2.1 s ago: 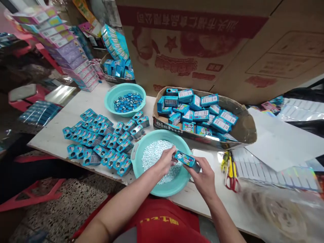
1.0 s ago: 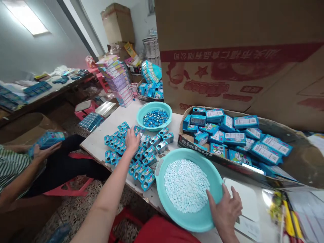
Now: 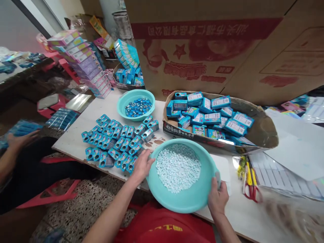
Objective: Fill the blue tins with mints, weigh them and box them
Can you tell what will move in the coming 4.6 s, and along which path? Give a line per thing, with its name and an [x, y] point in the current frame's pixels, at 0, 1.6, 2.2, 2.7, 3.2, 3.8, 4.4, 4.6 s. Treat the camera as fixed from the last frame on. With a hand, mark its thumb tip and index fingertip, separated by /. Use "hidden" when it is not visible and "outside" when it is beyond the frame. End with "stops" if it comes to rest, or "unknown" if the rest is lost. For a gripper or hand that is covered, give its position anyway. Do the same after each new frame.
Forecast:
teal basin of white mints: [181, 175] [179, 170] [176, 167] [173, 167] [184, 164] stops
blue mint tin: hidden hidden hidden hidden [194, 153] [194, 185] [203, 176] [206, 179]
left hand: [150, 156]/[151, 150] [150, 156]/[150, 151] [179, 122]/[174, 119] [182, 117]/[182, 112] [182, 152]/[189, 149] [197, 170]/[199, 171] [190, 177]/[192, 168] [182, 166]/[184, 160]
right hand: [209, 172]/[209, 179] [212, 167]/[213, 174] [205, 156]/[204, 163] [205, 156]/[205, 160] [207, 164]/[209, 154] [198, 173]/[193, 159] [210, 171]/[208, 166] [217, 173]/[215, 172]

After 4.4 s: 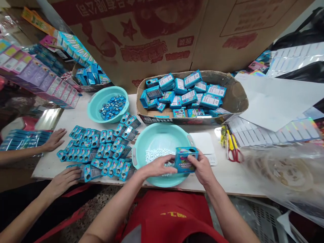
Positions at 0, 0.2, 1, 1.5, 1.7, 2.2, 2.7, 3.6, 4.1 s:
blue mint tin: [186, 159] [190, 161] [184, 154] [186, 162] [186, 160] [183, 158] [167, 159] [181, 157] [182, 155]
left hand: [174, 164]/[176, 155] [169, 154]/[170, 148] [165, 178]/[164, 175] [167, 148]/[167, 151] [166, 143]/[165, 147] [165, 141]/[164, 144] unknown
right hand: [189, 153]/[189, 149] [197, 153]/[198, 152] [185, 151]/[192, 151] [185, 160]/[194, 160] [182, 161]/[189, 157] [178, 159]/[183, 156] [166, 162]/[169, 148] [179, 158]/[181, 153] [178, 157]/[181, 151]

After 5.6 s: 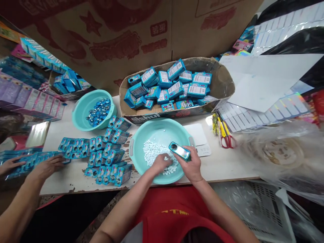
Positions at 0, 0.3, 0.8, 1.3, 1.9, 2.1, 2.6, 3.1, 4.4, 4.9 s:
blue mint tin: [180, 151] [171, 155] [170, 156] [174, 154] [172, 156] [172, 155] [172, 154] [175, 155] [170, 155] [188, 151]
left hand: [171, 160]/[170, 160] [160, 142]/[159, 144] [160, 137]/[159, 138] [162, 137]/[161, 139] [162, 139]/[162, 140] [161, 139]/[162, 142] [161, 139]/[162, 144] [156, 139]/[157, 144] [161, 139]/[161, 146] [156, 151]/[153, 157]
right hand: [176, 153]/[181, 148] [170, 156]/[172, 152] [167, 158]/[170, 152] [169, 158]/[171, 152] [169, 158]/[171, 152] [169, 158]/[171, 152] [170, 157]/[173, 150] [173, 158]/[176, 149] [168, 157]/[171, 151] [185, 154]/[192, 146]

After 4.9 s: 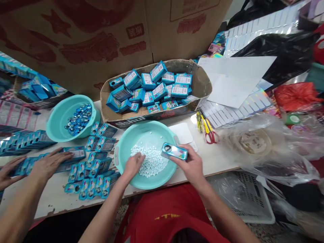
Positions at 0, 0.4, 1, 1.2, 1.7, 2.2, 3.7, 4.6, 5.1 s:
blue mint tin: [175, 152] [187, 132] [185, 133] [185, 133] [185, 133] [182, 140] [188, 134] [185, 132] [185, 132]
left hand: [144, 155]/[141, 162] [142, 170]/[140, 171] [145, 167]/[141, 172] [144, 153]/[140, 162] [152, 147]/[150, 152] [149, 125]/[151, 137] [150, 149]/[150, 151] [151, 164]/[151, 165] [147, 164]/[142, 158]
right hand: [171, 155]/[177, 147] [185, 133]/[190, 128] [203, 145]/[205, 143] [203, 148]/[205, 146] [197, 144]/[201, 139] [179, 142]/[183, 135] [185, 137]/[190, 131] [169, 150]/[169, 144] [171, 148]/[179, 140]

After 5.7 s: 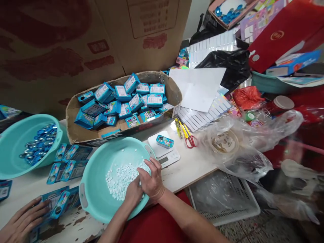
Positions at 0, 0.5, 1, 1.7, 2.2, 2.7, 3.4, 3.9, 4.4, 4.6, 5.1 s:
blue mint tin: [154, 100] [154, 100] [154, 95] [163, 176] [121, 199] [128, 185] [129, 187] [131, 182] [129, 181] [129, 180] [130, 175]
right hand: [142, 175]/[136, 172] [156, 105]/[156, 98] [153, 98]/[155, 94] [167, 182]/[165, 164] [126, 191]/[127, 176] [124, 198]/[129, 179] [129, 189]/[127, 181] [130, 186]/[130, 178] [128, 185]/[128, 178] [129, 185]/[129, 177] [128, 180]/[130, 170]

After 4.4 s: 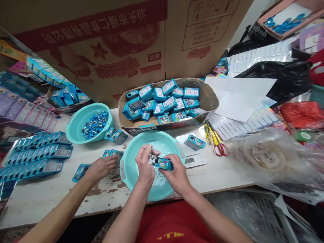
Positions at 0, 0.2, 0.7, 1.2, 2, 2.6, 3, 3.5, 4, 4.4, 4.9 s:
blue mint tin: [163, 164] [164, 163] [165, 158] [175, 152] [173, 152] [156, 171] [156, 171] [158, 169] [156, 167] [159, 164] [206, 175]
left hand: [152, 147]/[154, 148] [154, 147]/[155, 148] [150, 144]/[151, 143] [175, 170]/[174, 164] [155, 185]/[156, 183] [143, 157]/[144, 160] [147, 153]/[144, 153] [147, 149]/[150, 156] [146, 147]/[149, 153] [150, 147]/[151, 150] [162, 168]/[158, 172]
right hand: [162, 167]/[163, 161] [162, 168]/[164, 160] [163, 163]/[166, 155] [173, 154]/[179, 148] [169, 154]/[176, 149] [156, 173]/[156, 169] [155, 174]/[157, 167] [158, 172]/[158, 165] [159, 169]/[157, 164] [160, 169]/[160, 161] [203, 179]/[208, 172]

